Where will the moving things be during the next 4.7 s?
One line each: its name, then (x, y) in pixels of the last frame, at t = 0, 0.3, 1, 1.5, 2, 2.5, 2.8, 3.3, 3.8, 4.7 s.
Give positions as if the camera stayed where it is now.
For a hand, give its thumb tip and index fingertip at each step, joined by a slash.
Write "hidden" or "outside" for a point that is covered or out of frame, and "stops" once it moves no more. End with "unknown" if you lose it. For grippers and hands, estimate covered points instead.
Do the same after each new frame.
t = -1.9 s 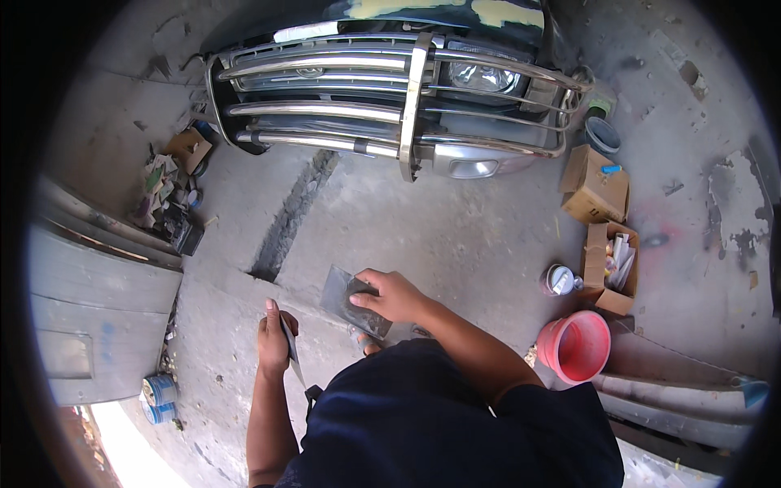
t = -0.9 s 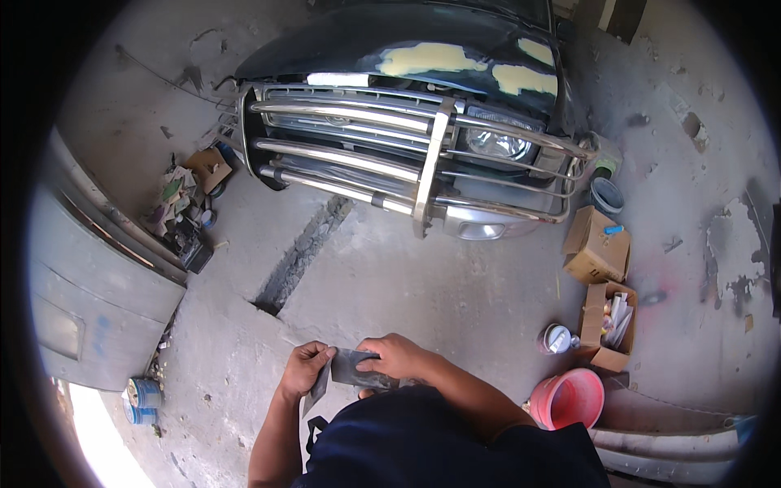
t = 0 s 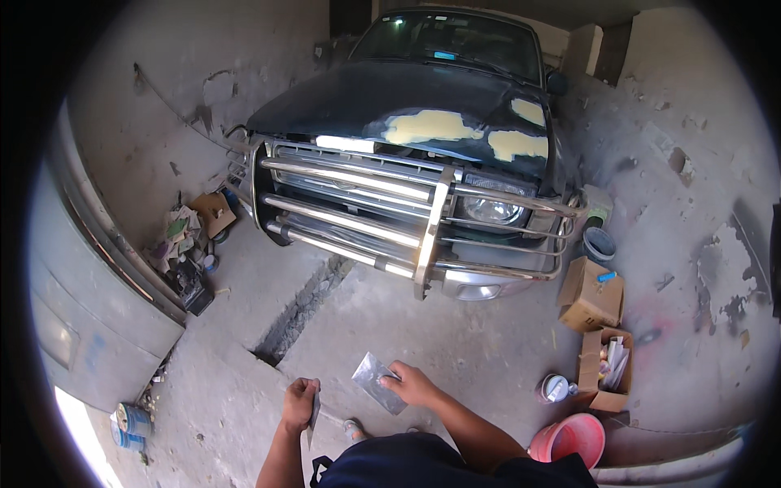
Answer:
dark steel putty scraper: (314, 412) (318, 411) (343, 411) (350, 416) (312, 387) (321, 387) (325, 394) (319, 393) (333, 417) (300, 381)
stained shiny steel putty scraper: (381, 383) (381, 383) (383, 376) (343, 377) (377, 390) (359, 398) (344, 389) (336, 404) (347, 388) (338, 406)
left hand: (315, 381)/(318, 392) (307, 374)/(316, 385) (340, 394)/(343, 398) (347, 398)/(349, 402) (293, 369)/(300, 376) (303, 374)/(318, 363) (310, 381)/(322, 362) (316, 388)/(324, 368) (329, 412)/(341, 402) (284, 378)/(285, 353)
right hand: (381, 380)/(389, 376) (382, 379)/(389, 370) (384, 374)/(384, 373) (352, 387)/(356, 384) (377, 377)/(385, 384) (358, 389)/(350, 374) (341, 376)/(329, 365) (337, 388)/(327, 374) (349, 377)/(339, 363) (331, 395)/(321, 384)

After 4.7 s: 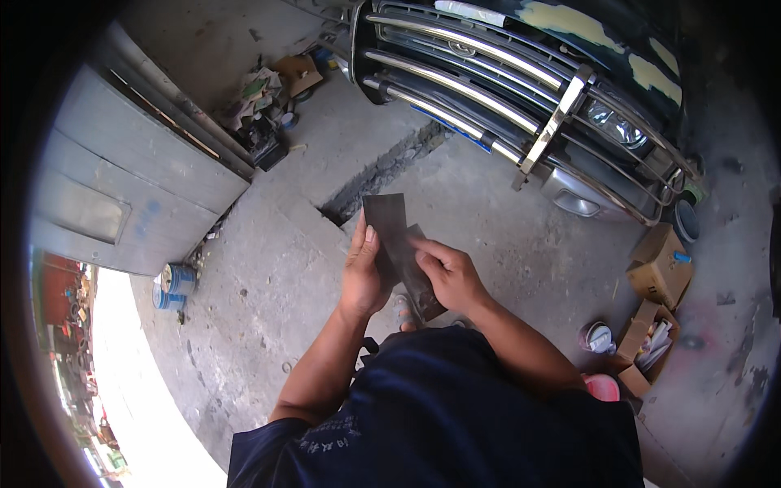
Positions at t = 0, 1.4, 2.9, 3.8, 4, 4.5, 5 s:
dark steel putty scraper: (387, 235) (357, 201) (375, 234) (371, 240) (351, 245) (375, 242) (379, 248)
stained shiny steel putty scraper: (421, 276) (397, 287) (395, 301) (430, 216) (419, 263) (418, 265) (433, 235)
left hand: (369, 228)/(375, 200) (353, 209)/(350, 179) (353, 215)/(390, 222) (372, 243)/(350, 208) (323, 236)/(359, 221) (356, 234)/(391, 233) (369, 242)/(377, 235)
right hand: (417, 260)/(408, 245) (404, 257)/(393, 244) (391, 278)/(375, 266) (427, 208)/(415, 196) (418, 248)/(407, 231) (417, 255)/(408, 235) (442, 238)/(440, 216)

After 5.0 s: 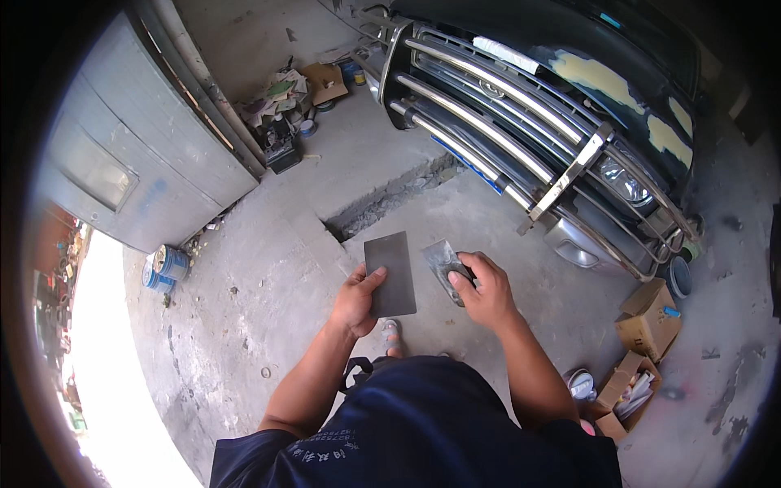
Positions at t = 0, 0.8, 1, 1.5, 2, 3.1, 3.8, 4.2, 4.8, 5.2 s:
dark steel putty scraper: (390, 274) (416, 278) (417, 282) (383, 269) (406, 274) (426, 231) (414, 210) (425, 209) (431, 202) (442, 213)
stained shiny steel putty scraper: (447, 271) (441, 323) (440, 318) (470, 261) (463, 265) (428, 269) (421, 254) (436, 234) (452, 217) (460, 234)
left hand: (382, 268)/(390, 262) (412, 277)/(413, 260) (414, 280)/(416, 265) (380, 257)/(387, 255) (409, 269)/(411, 258) (420, 233)/(412, 230) (412, 210)/(404, 205) (424, 208)/(414, 202) (433, 200)/(430, 192) (442, 212)/(435, 207)
right hand: (454, 275)/(455, 254) (427, 307)/(436, 307) (428, 296)/(438, 297) (468, 266)/(472, 263) (467, 266)/(475, 246) (433, 258)/(436, 245) (421, 255)/(431, 230) (433, 244)/(443, 217) (449, 233)/(454, 207) (456, 240)/(457, 219)

